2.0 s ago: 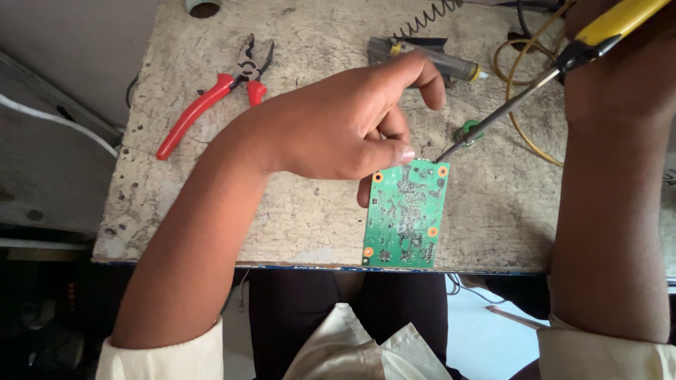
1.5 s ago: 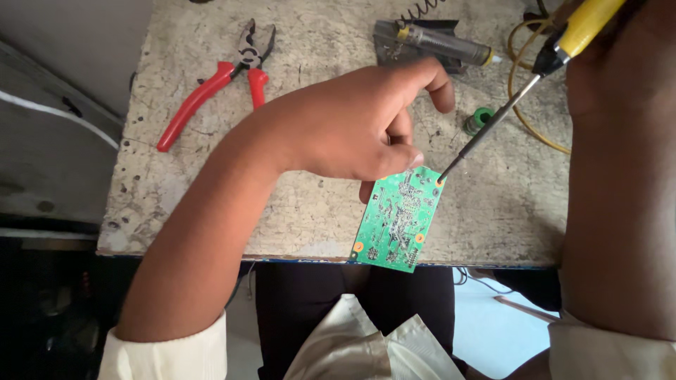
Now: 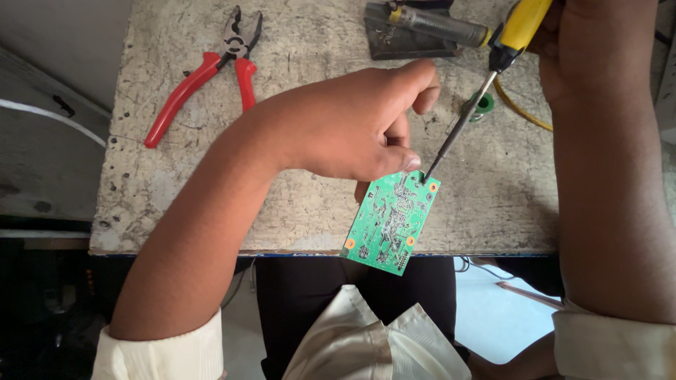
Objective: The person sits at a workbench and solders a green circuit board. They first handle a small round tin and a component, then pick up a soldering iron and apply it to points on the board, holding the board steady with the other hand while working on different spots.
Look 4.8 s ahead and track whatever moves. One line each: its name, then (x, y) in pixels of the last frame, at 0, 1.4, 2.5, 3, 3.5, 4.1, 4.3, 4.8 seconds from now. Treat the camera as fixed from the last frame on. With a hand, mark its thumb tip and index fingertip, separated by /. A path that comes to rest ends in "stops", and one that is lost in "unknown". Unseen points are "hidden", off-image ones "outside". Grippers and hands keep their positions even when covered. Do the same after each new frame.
yellow soldering iron: (504, 55) (503, 54) (504, 51) (524, 45) (517, 46) stops
left hand: (415, 163)/(413, 117) (414, 167)/(414, 123) (406, 157)/(402, 116) (403, 154)/(403, 111) (407, 154)/(407, 112) stops
right hand: outside/(561, 0) outside outside/(570, 2) outside outside stops

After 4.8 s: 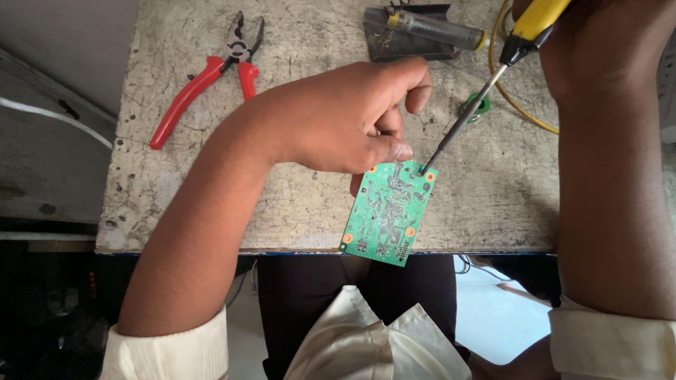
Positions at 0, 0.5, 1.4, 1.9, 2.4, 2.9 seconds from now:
yellow soldering iron: (514, 50) (517, 48) (533, 37) stops
left hand: (408, 156)/(408, 115) (407, 152)/(406, 114) (400, 140)/(400, 103) (403, 140)/(399, 100) (399, 140)/(396, 104) (406, 143)/(406, 101)

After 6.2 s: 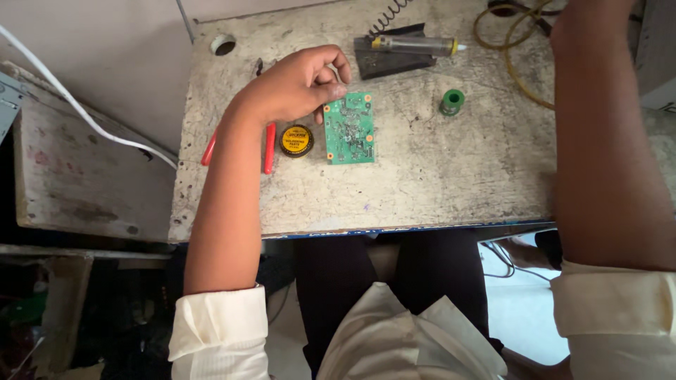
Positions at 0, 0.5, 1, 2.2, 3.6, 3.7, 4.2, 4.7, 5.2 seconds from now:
green circuit board: (350, 129) (353, 130) (352, 130) (355, 133) (388, 131) (388, 130) (397, 125) (397, 152) (390, 172)
clear desoldering pump with yellow ends: (414, 45) (414, 45) (414, 45) (441, 37) (454, 9) stops
left hand: (345, 92)/(344, 83) (348, 94)/(347, 86) (347, 93)/(347, 84) (348, 101)/(349, 86) (360, 138)/(374, 127) (361, 137)/(374, 127) (374, 134)/(367, 132) (339, 141)/(330, 135) (343, 140)/(331, 130)

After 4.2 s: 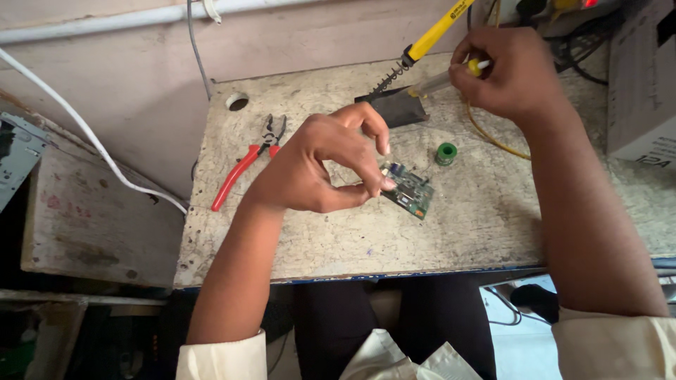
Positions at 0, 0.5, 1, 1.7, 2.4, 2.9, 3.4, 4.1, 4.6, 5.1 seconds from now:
green circuit board: (404, 189) (406, 218) (400, 235) (389, 232) (403, 220) (376, 175) (374, 176) stops
clear desoldering pump with yellow ends: (444, 80) (441, 81) (435, 83) (431, 84) (434, 84) (440, 88) (440, 89) (437, 90) (438, 90) (436, 95)
left hand: (382, 196)/(377, 196) (354, 207)/(345, 201) (356, 205)/(346, 196) (361, 178)/(345, 179) (368, 181)/(357, 175) (363, 175)/(399, 154) (363, 173)/(392, 159) (357, 174)/(384, 154) stops
right hand: (457, 75)/(463, 66) (454, 77)/(462, 67) (452, 74)/(461, 67) (455, 76)/(463, 67) (454, 78)/(462, 65) (446, 84)/(465, 71) stops

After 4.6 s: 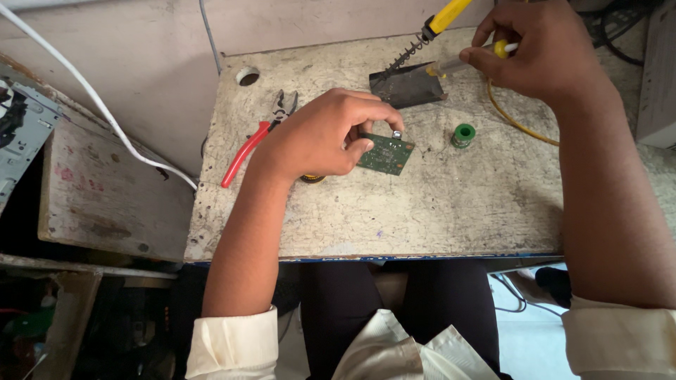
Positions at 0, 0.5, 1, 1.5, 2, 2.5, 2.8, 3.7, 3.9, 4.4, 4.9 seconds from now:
green circuit board: (382, 153) (382, 154) (404, 134) (429, 124) (428, 124) (427, 127) (425, 126) (438, 123) (434, 126) stops
clear desoldering pump with yellow ends: (464, 60) (463, 64) (474, 72) (427, 67) stops
left hand: (371, 154)/(399, 133) (371, 156)/(398, 133) (383, 138)/(417, 127) (384, 127)/(412, 129) (389, 124)/(405, 131) (386, 121)/(401, 133) (381, 123)/(396, 134) (396, 119)/(375, 135) (402, 124)/(376, 138) (403, 124)/(378, 139) (412, 138)/(374, 149)
right hand: (469, 59)/(489, 46) (470, 61)/(487, 48) (478, 83)/(496, 57) (475, 83)/(476, 73) (448, 139)/(426, 118) (440, 140)/(426, 127) (435, 138)/(422, 128) (435, 145)/(438, 132) (437, 145)/(437, 143) (433, 153)/(433, 143) (431, 163)/(434, 157)

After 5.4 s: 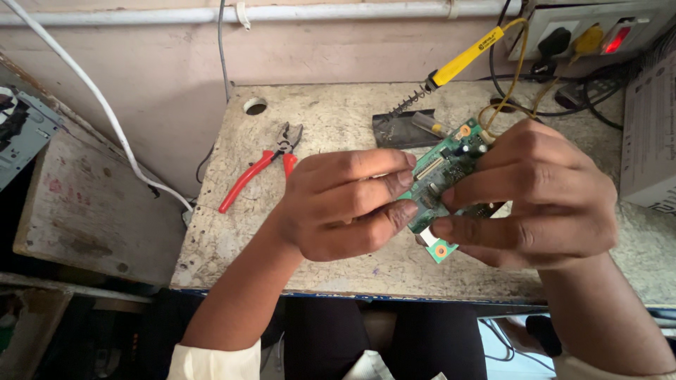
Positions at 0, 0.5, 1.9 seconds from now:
green circuit board: (448, 188) (448, 187) (441, 153)
left hand: (412, 203)/(397, 213) (416, 197)/(388, 212) (385, 143)/(386, 158)
right hand: (434, 225)/(445, 233) (427, 225)/(454, 231) (481, 61)/(476, 52)

